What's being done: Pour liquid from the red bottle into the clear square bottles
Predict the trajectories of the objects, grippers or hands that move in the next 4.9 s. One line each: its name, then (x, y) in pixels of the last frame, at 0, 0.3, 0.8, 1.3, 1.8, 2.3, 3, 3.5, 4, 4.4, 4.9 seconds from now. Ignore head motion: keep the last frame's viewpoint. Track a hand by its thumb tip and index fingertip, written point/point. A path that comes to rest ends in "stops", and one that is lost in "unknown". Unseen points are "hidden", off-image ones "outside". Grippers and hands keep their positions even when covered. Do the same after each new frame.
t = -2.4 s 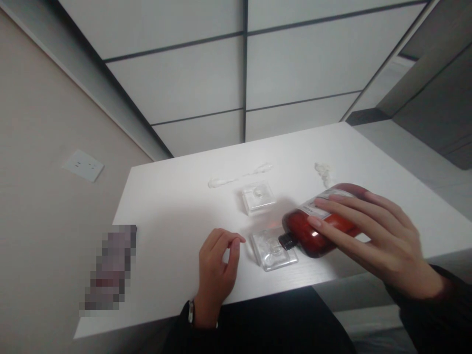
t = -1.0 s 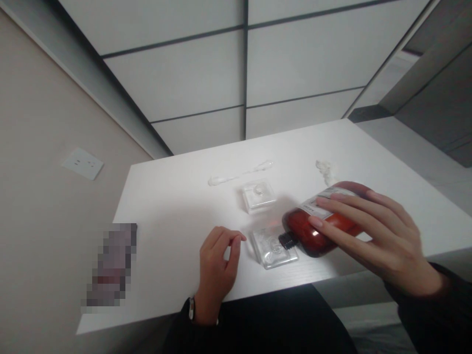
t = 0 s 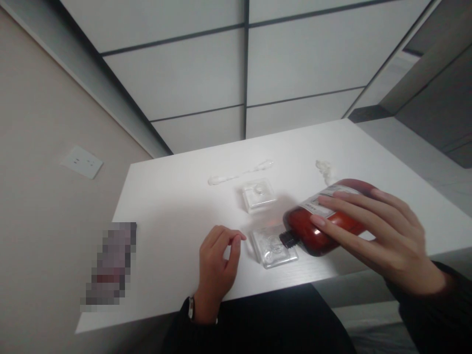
red bottle: (327, 218) (328, 218) (329, 217) (329, 217) (330, 217) (331, 217) (335, 215) stops

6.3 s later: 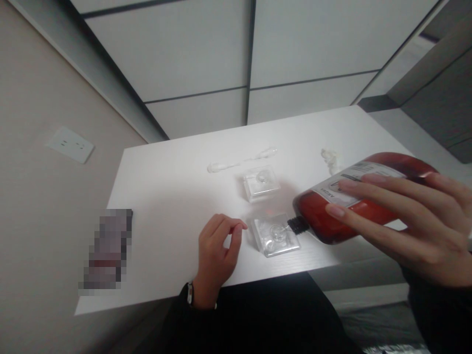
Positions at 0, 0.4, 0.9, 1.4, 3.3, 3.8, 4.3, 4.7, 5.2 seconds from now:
red bottle: (360, 199) (364, 197) (369, 195) (372, 193) (357, 194) (363, 194) (365, 211) (366, 200) (358, 199)
clear square bottle: (276, 234) (276, 234) (276, 234) (276, 234) (276, 234) (276, 234) (276, 234) (277, 236) (243, 214)
left hand: (237, 224)/(246, 232) (236, 225)/(245, 233) (237, 224)/(245, 235) (237, 225)/(245, 235) (237, 226)/(244, 237) (236, 225)/(244, 238) (237, 227)/(245, 232) (277, 254)/(275, 214) (242, 221)/(236, 184)
right hand: (351, 205)/(333, 207) (362, 201)/(342, 209) unknown

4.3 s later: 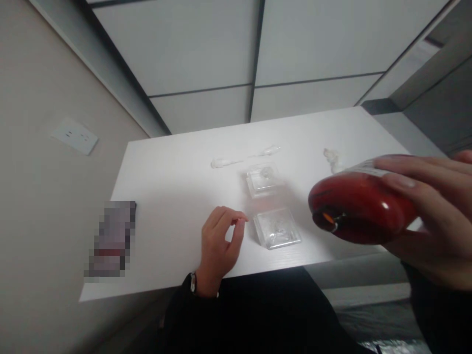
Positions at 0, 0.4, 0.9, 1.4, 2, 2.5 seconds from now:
red bottle: (367, 205) (366, 198) (358, 197) (352, 197) (350, 197) (341, 182)
clear square bottle: (277, 228) (279, 230) (246, 207) (233, 189) (236, 184) hidden
clear square bottle: (263, 181) (263, 181) (263, 181) (263, 181) (263, 181) (269, 194)
left hand: (240, 220)/(248, 225) (279, 248)/(278, 208) (246, 214)/(241, 178) (236, 186)/(231, 169) (254, 181)/(252, 164) (269, 202)/(266, 169)
right hand: (349, 206)/(389, 172) (343, 203)/(376, 178) (342, 205)/(369, 180) (338, 208)/(362, 179) (335, 206)/(360, 177) (332, 193)/(353, 162)

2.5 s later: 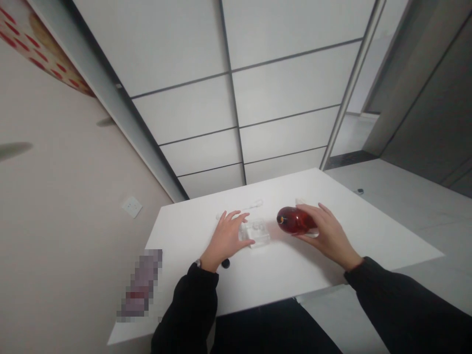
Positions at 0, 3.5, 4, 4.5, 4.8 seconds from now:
red bottle: (295, 220) hidden (261, 205) (274, 214) (294, 219)
left hand: (256, 239)/(251, 216) (221, 221)/(217, 214) unknown

